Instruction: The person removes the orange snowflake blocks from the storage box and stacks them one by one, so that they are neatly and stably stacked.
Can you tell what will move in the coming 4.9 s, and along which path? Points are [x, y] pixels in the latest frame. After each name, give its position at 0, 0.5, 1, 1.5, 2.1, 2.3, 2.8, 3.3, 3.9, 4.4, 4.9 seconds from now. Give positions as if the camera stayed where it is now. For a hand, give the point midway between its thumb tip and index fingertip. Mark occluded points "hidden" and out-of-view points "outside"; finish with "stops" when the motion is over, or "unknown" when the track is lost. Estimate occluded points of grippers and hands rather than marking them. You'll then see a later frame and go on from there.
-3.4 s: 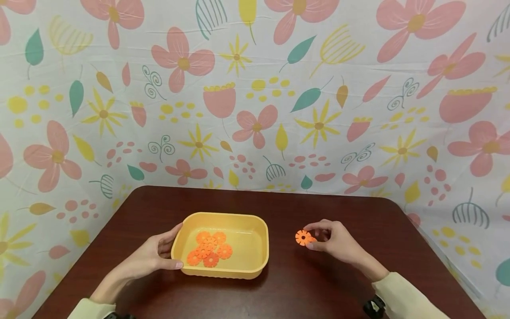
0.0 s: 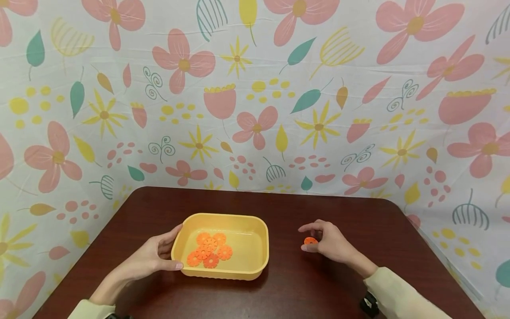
right hand: [308, 239] [281, 234] [246, 239] [236, 245] [234, 251] stops

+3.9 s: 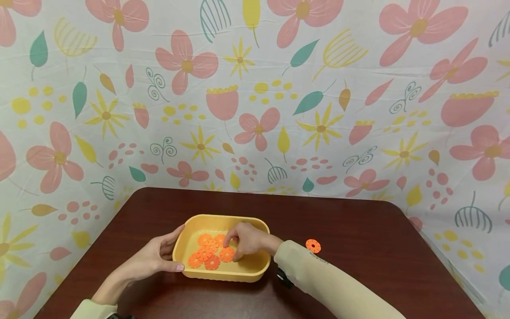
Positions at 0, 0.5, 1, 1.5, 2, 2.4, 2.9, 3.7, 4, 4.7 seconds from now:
orange snowflake block: [227, 254] [227, 255] [226, 253] [225, 252] [226, 246] [233, 238] [247, 234] [278, 232] [292, 233] [316, 240]
right hand: [238, 255] [239, 255] [237, 255] [236, 254] [238, 247] [241, 241] [256, 235] [287, 234] [301, 235] [325, 242]

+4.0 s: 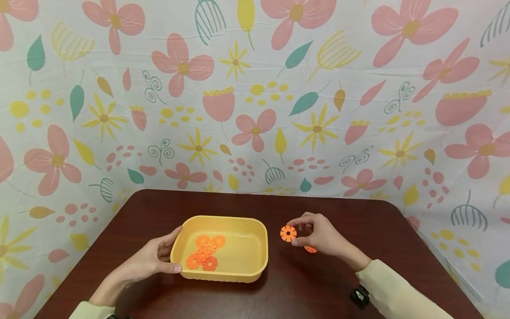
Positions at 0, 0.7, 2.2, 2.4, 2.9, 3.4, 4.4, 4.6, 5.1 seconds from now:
orange snowflake block: [288, 233] [313, 240] [311, 243] stops
right hand: [297, 235] [322, 242] [321, 244] [321, 244] [321, 245] [321, 246] [307, 238] [293, 237] [248, 244]

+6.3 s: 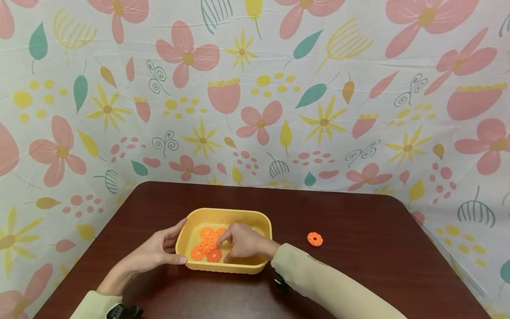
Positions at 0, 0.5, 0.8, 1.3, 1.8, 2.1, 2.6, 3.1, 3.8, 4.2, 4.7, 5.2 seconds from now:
darker orange snowflake block: [214, 255] [214, 255] [214, 255] [223, 251] [223, 251] [224, 251] [222, 248] [223, 247] [221, 246] [227, 241] [242, 234] [266, 232]
right hand: [229, 257] [225, 256] [223, 256] [234, 251] [235, 252] [235, 251] [233, 248] [232, 249] [232, 247] [237, 243] [250, 236] [275, 233]

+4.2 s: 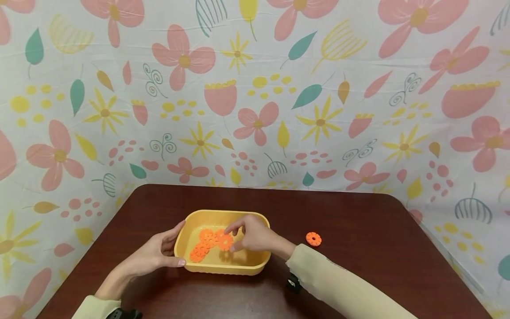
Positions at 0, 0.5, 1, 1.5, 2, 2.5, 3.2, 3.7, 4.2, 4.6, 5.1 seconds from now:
darker orange snowflake block: [226, 242] [240, 234] [264, 232] [286, 230] [304, 233] [314, 235] [314, 237] stops
right hand: [236, 243] [248, 236] [274, 233] [296, 232] [314, 234] [325, 236] stops

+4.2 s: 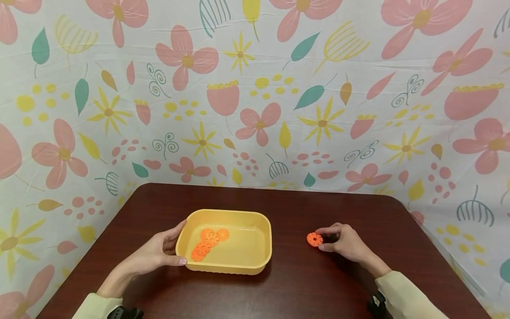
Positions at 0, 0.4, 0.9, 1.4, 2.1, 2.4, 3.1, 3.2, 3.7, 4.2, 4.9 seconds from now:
orange snowflake block: [222, 234] [222, 234] [222, 234] [222, 234] [222, 234] [222, 234] [222, 234] [222, 234] [222, 234] [223, 239] [225, 244]
right hand: [325, 241] [325, 241] [323, 239] [313, 233] [280, 222] [261, 224] [236, 237] [236, 238] [232, 238] [233, 241] [235, 244]

